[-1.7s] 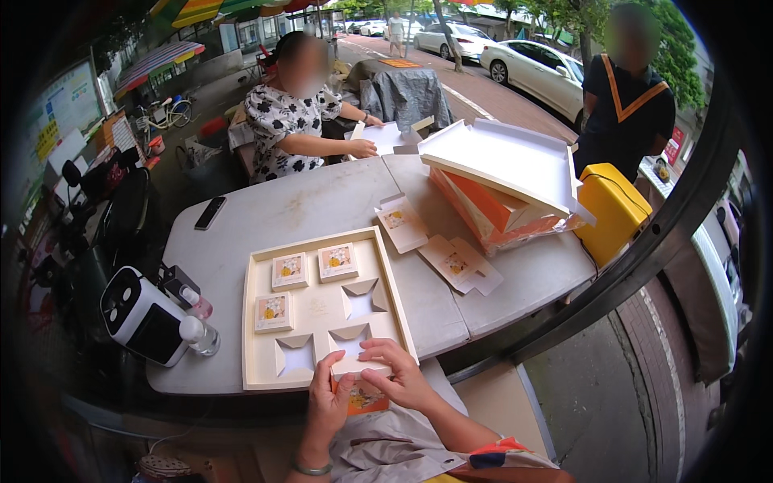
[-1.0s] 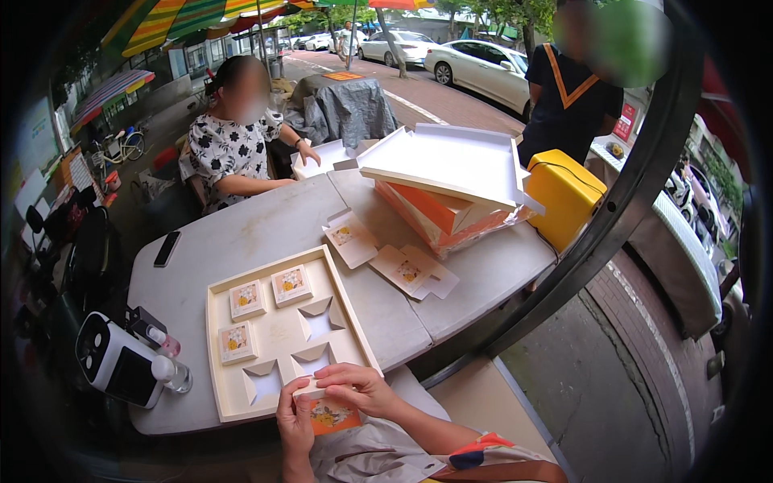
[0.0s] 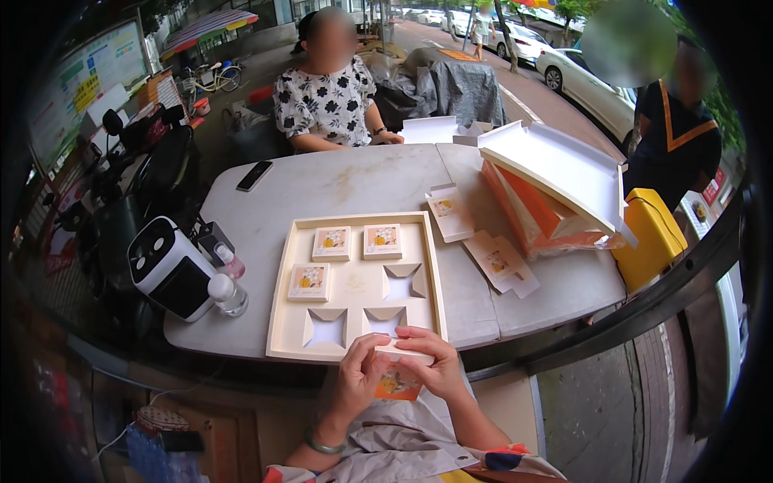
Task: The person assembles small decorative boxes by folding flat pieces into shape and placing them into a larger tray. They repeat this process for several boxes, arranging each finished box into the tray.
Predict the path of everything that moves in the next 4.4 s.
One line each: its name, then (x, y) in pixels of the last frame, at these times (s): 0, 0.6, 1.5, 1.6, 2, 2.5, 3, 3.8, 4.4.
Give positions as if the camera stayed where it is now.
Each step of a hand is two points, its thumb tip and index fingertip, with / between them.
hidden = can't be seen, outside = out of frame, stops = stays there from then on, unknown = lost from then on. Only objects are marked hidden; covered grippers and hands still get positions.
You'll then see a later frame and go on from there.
small orange and cream floral box: (399, 373) (392, 352) (394, 345) (393, 346) (394, 347) (384, 345) (419, 329) (444, 340) (379, 282)
left hand: (383, 354)/(384, 341) (377, 344)/(366, 315) (402, 364)/(379, 317) (403, 364)/(380, 318) (409, 365)/(382, 319) (402, 355)/(369, 316) (400, 363)/(352, 309) (398, 378)/(396, 334) (388, 311)/(362, 273)
right hand: (399, 359)/(396, 343) (416, 339)/(407, 323) (406, 344)/(410, 327) (406, 345)/(409, 324) (404, 347)/(405, 328) (386, 358)/(386, 325) (456, 313)/(442, 298) (460, 324)/(436, 310) (443, 322)/(450, 301)

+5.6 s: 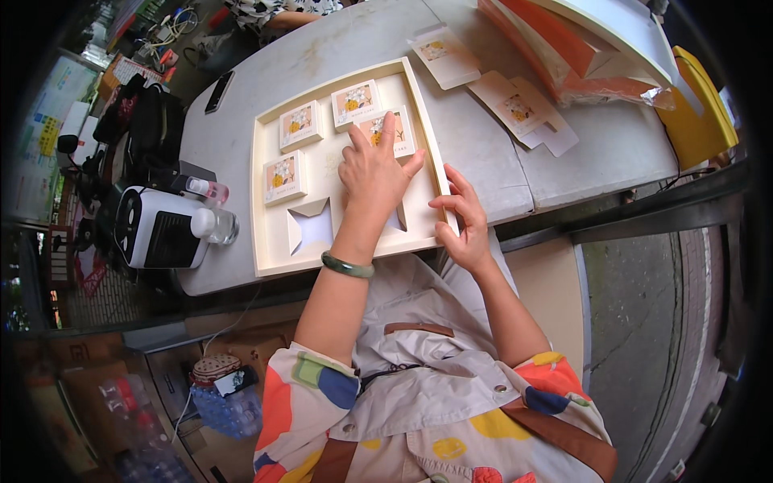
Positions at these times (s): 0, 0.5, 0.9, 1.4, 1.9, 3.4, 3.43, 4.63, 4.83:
small orange and cream floral box: (522, 111) (522, 111) (522, 111) (522, 111) (522, 111) (431, 243) (433, 250) (418, 234) (413, 235)
left hand: (418, 157)/(386, 121) (420, 152)/(396, 114) (420, 152)/(402, 112) (425, 161)/(405, 120) (383, 238)/(366, 194) (361, 252)/(361, 235) (355, 256)/(358, 239) (382, 257)/(385, 238) (373, 253)/(382, 239)
right hand: (443, 224)/(433, 206) (445, 224)/(434, 207) (445, 226)/(434, 209) (447, 225)/(436, 212) (482, 181)/(491, 166) (462, 252)/(452, 243) (464, 253)/(450, 246) (438, 240)/(435, 212) (438, 241)/(428, 227)

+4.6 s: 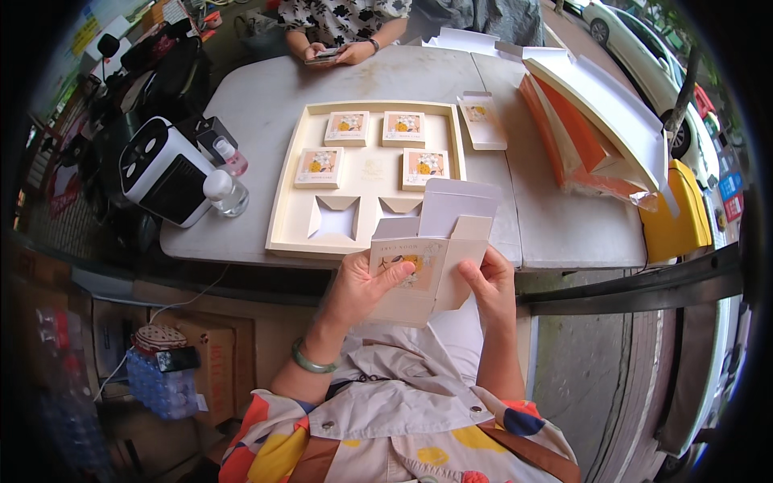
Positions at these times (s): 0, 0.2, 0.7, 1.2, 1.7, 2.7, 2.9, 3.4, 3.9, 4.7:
small orange and cream floral box: (426, 260) (422, 260) (448, 261) (428, 276) (417, 252) (419, 290) (419, 296) (419, 289) (414, 292) (413, 284)
left hand: (410, 265)/(413, 251) (402, 260)/(410, 252) (414, 256)/(418, 244) (408, 262)/(412, 249) (386, 249)/(396, 245) (398, 307)/(401, 254) (396, 315)/(400, 265) (391, 293)/(396, 243) (388, 291)/(393, 252) (385, 287)/(389, 248)
right hand: (456, 265)/(456, 242) (456, 265)/(448, 253) (480, 252)/(461, 260) (465, 253)/(451, 267) (448, 257)/(444, 258) (442, 292)/(444, 259) (440, 299)/(443, 267) (440, 297)/(447, 247) (443, 284)/(440, 255) (435, 291)/(441, 260)

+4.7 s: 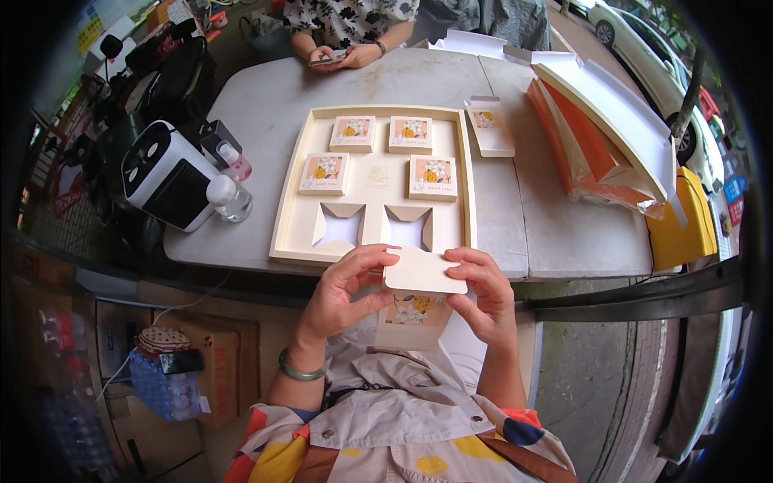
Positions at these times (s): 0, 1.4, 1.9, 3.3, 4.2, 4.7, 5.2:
small orange and cream floral box: (418, 296) (407, 295) (405, 296) (422, 278) (423, 283) (419, 276) (442, 268)
left hand: (391, 299)/(395, 260) (404, 283)/(403, 250) (401, 284)/(404, 263) (424, 308)/(399, 245) (425, 312)/(401, 249) (436, 309)/(398, 242) (382, 293)/(342, 222)
right hand: (441, 305)/(448, 273) (427, 286)/(426, 262) (421, 294)/(423, 267) (451, 277)/(457, 260) (442, 292)/(453, 275) (422, 310)/(433, 256) (485, 257)/(473, 228)

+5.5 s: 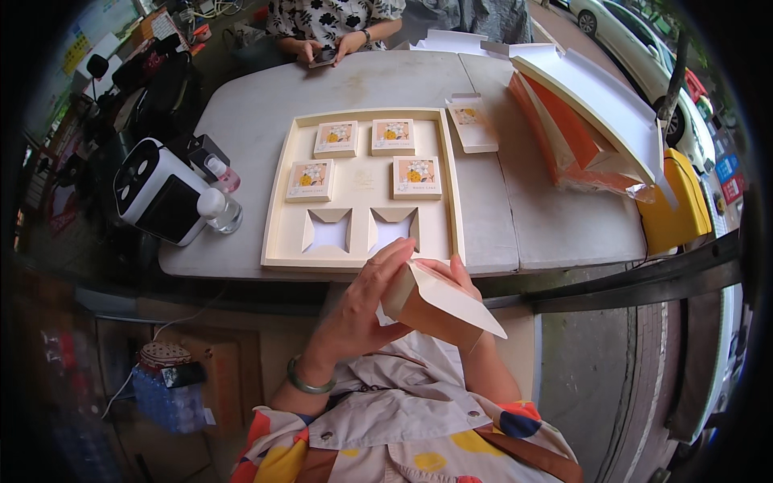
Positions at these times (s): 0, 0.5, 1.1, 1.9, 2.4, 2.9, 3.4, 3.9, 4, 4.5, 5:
small orange and cream floral box: (435, 302) (417, 273) (414, 287) (411, 305) (405, 305) (405, 303) (401, 296) (391, 283) (389, 285) (400, 286) (400, 279)
left hand: (416, 321)/(405, 246) (407, 298)/(361, 228) (410, 328)/(382, 260) (407, 332)/(385, 280) (387, 318)/(365, 258) (381, 317)/(371, 271) (378, 334)/(373, 256) (375, 302)/(359, 235) (375, 293)/(366, 238) (411, 311)/(380, 248) (416, 306)/(385, 244)
right hand: (461, 251)/(415, 255) (426, 287)/(467, 232) (418, 315)/(450, 256) (411, 327)/(437, 289) (424, 312)/(447, 253) (439, 302)/(437, 264) (423, 315)/(429, 281) (409, 314)/(414, 293) (403, 326)/(409, 300) (422, 285)/(418, 265) (419, 282)/(420, 252)

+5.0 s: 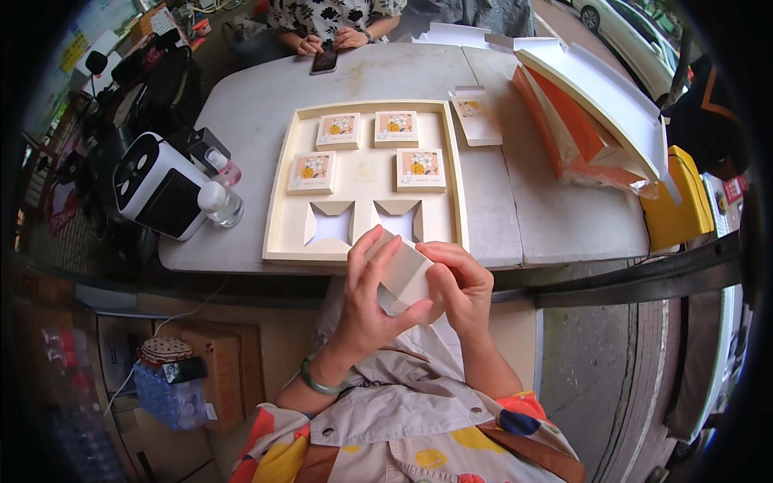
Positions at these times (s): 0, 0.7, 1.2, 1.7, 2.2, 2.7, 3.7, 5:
small orange and cream floral box: (407, 273) (420, 255) (420, 259) (421, 263) (422, 268) (420, 267) (403, 265) (403, 285)
left hand: (423, 301)/(393, 237) (425, 292)/(387, 228) (423, 294)/(401, 236) (420, 297)/(404, 231) (423, 301)/(408, 235) (424, 299)/(404, 234) (420, 291)/(382, 226) (360, 258)/(396, 248)
right hand: (426, 276)/(428, 245) (435, 271)/(448, 240) (419, 263)/(439, 239) (427, 266)/(434, 238) (432, 267)/(442, 242) (425, 274)/(434, 248) (385, 317)/(407, 242) (406, 339)/(440, 240)

